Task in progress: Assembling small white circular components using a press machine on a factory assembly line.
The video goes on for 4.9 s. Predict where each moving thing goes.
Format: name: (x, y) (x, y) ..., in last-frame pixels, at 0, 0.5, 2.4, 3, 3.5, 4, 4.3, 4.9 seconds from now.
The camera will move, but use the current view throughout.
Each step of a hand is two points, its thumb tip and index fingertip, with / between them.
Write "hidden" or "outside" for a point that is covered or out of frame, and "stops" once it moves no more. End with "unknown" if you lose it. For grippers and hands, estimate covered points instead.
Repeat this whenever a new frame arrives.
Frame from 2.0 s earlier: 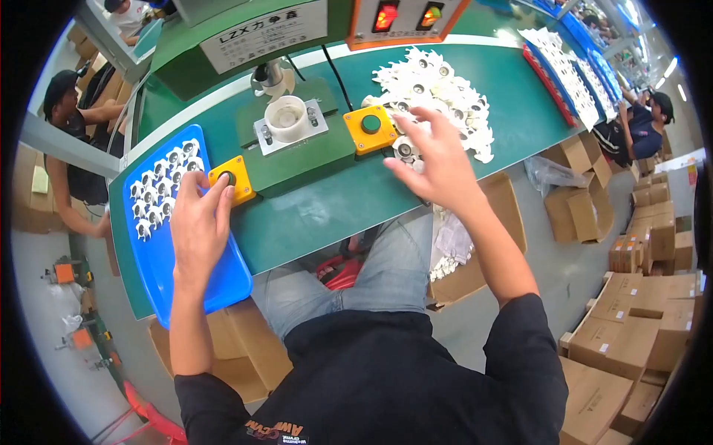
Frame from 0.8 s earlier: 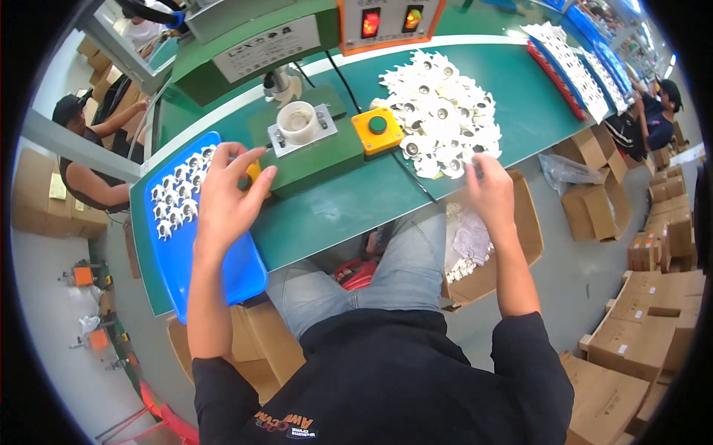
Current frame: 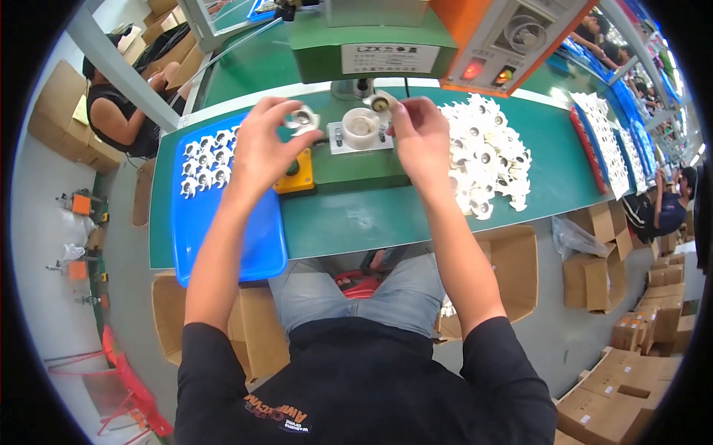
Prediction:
white plastic impeller: (301, 119) (230, 173) (246, 166) stops
white plastic impeller: (382, 103) (367, 96) (367, 96) (355, 107) (233, 154) (238, 172) stops
white plastic impeller: hidden hidden (493, 221) (431, 145) (373, 100) (368, 97) stops
left hand: (314, 135)/(299, 106) (238, 187)/(226, 166) (324, 157)/(322, 130) (355, 120)/(341, 94) (240, 163)/(232, 143) (255, 180)/(248, 155) (249, 178)/(248, 156) (245, 180)/(243, 164)
right hand: (396, 104)/(395, 110) (414, 106)/(401, 104) (478, 223)/(498, 214) (416, 158)/(437, 138) (357, 104)/(379, 84) (356, 105)/(371, 84) (375, 115)/(389, 92) (410, 146)/(417, 125)

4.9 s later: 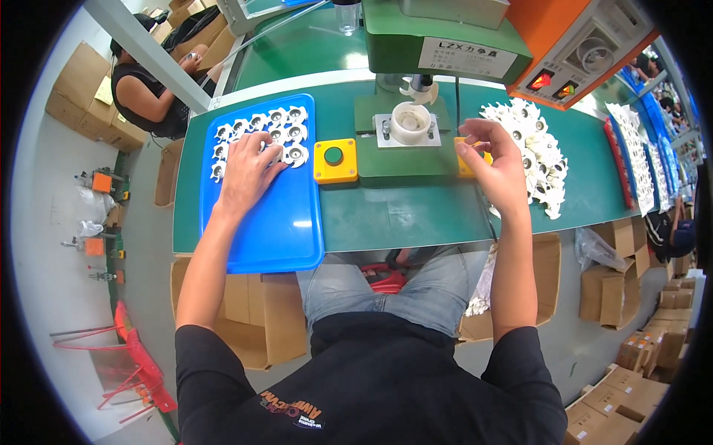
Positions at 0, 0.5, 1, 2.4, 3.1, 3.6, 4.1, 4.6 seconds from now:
white plastic impeller: (421, 92) (421, 92) (421, 92) (421, 92) (341, 118) (232, 201) (219, 194) (220, 191)
white plastic impeller: hidden hidden hidden (522, 144) (421, 93) stops
left hand: (281, 166)/(280, 150) (298, 165)/(287, 149) (327, 171)/(324, 153) (409, 118)/(392, 85) (325, 134)/(319, 119) (234, 215)/(221, 211) (226, 196)/(205, 191) (302, 189)/(301, 160)
right hand: (458, 146)/(465, 124) (468, 162)/(474, 144) (458, 177)/(475, 153) (531, 142)/(525, 138) (438, 88)/(427, 90) (464, 107)/(448, 106) (490, 156)/(490, 148) (464, 188)/(483, 155)

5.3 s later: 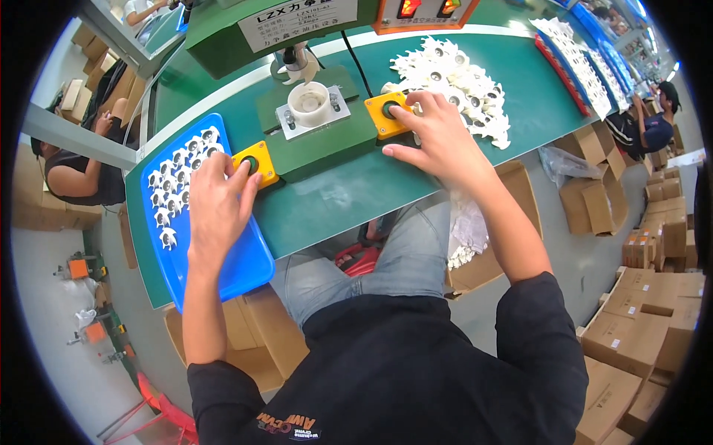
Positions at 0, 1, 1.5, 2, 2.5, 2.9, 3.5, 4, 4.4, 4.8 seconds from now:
white plastic impeller: (301, 68) (301, 68) (301, 68) (218, 181) (211, 231) (194, 229) (178, 226) stops
white plastic impeller: hidden (451, 149) (418, 119) (299, 73) (301, 78) stops
left hand: (255, 179)/(245, 165) (282, 169)/(270, 148) (317, 75)/(290, 52) (229, 189)/(211, 171) (196, 238)/(189, 232) (206, 227)/(194, 220) (229, 199)/(217, 180) (251, 192)/(253, 165) (238, 183)/(243, 157) (268, 158)/(266, 134)
right hand: (389, 148)/(395, 110) (440, 164)/(443, 160) (431, 114)/(428, 113) (322, 65)/(310, 69) (379, 75)/(364, 77) (411, 88)/(397, 89) (397, 126)/(398, 107) (388, 133)/(398, 109) (452, 160)/(457, 149) (464, 158)/(467, 152)

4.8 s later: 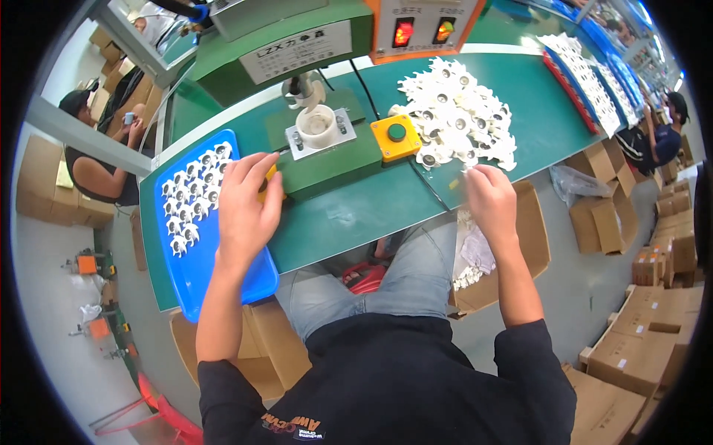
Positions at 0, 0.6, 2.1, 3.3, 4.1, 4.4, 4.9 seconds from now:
white plastic impeller: (309, 92) (283, 122) (203, 225) hidden hidden hidden hidden
white plastic impeller: (470, 170) (369, 117) (296, 110) (296, 110) (216, 154) (210, 215) (222, 213)
white plastic impeller: hidden hidden hidden (462, 131) (294, 102) stops
left hand: (275, 176)/(274, 153) (292, 135)/(276, 115) (228, 215)/(212, 200) (271, 185)/(260, 152) (232, 157)/(218, 138) (224, 220)/(213, 197) (237, 217)/(231, 197)
right hand: (469, 179)/(472, 173) (395, 115)/(392, 115) (392, 156)/(398, 135) (455, 123)/(462, 125) (321, 83)/(317, 84) (343, 89)/(334, 90) (409, 120)/(410, 110)

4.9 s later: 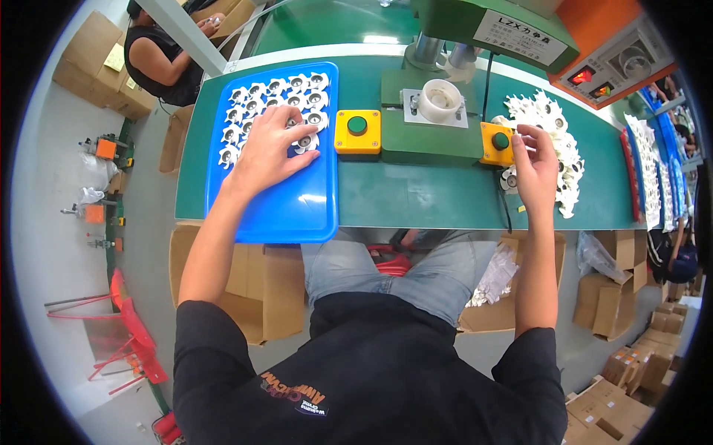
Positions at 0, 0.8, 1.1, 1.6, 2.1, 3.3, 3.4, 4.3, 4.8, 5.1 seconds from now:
white plastic impeller: (458, 69) (458, 69) (458, 69) (458, 69) (465, 69) (290, 144) (290, 144) (293, 144) hidden hidden
white plastic impeller: hidden hidden hidden (541, 150) (531, 127) (459, 70) stops
left hand: (309, 152)/(311, 130) (323, 151)/(351, 120) (328, 153)/(352, 127) (349, 135)/(367, 118) (462, 86)/(440, 53) (305, 159)/(298, 132) (300, 159)/(295, 138) (306, 156)/(301, 148) (349, 157)/(362, 131) (349, 149)/(362, 126)
right hand: (513, 136)/(515, 128) (487, 163)/(502, 140) (486, 167)/(499, 142) (533, 146)/(537, 148) (540, 129)/(537, 131) (496, 95)/(482, 95) (499, 98)/(486, 97) (509, 135)/(502, 133) (488, 161)/(502, 147) (505, 166)/(518, 151)

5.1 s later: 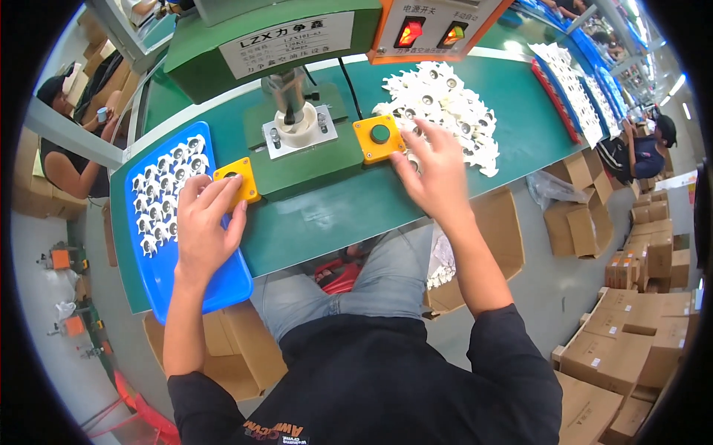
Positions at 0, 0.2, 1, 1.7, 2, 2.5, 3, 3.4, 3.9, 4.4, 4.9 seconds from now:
white plastic impeller: (295, 119) (295, 119) (292, 84) (164, 275) (157, 266) (150, 269) stops
white plastic impeller: hidden hidden (458, 115) (281, 93) (283, 108) (283, 108) (283, 108) (283, 108) (281, 93) (194, 165) (169, 274)
white plastic impeller: hidden hidden hidden hidden hidden hidden hidden (394, 101) (388, 100) (301, 92) (316, 80)
left hand: (236, 204)/(238, 178) (236, 198)/(236, 175) (309, 101)/(279, 73) (174, 278)/(158, 272) (166, 270)/(150, 265) (222, 222)/(213, 196) (232, 202)/(232, 181) (233, 190)/(231, 171) (305, 113)/(278, 81) (215, 173)/(195, 147) (187, 279)/(169, 261)
right hand: (399, 155)/(408, 133) (447, 145)/(451, 131) (463, 129)/(461, 127) (325, 68)/(316, 74) (339, 75)/(330, 79) (385, 148)/(388, 129) (384, 148)/(386, 138) (391, 105)/(389, 102) (400, 117)/(395, 108) (334, 111)/(311, 101) (354, 104)/(336, 89)

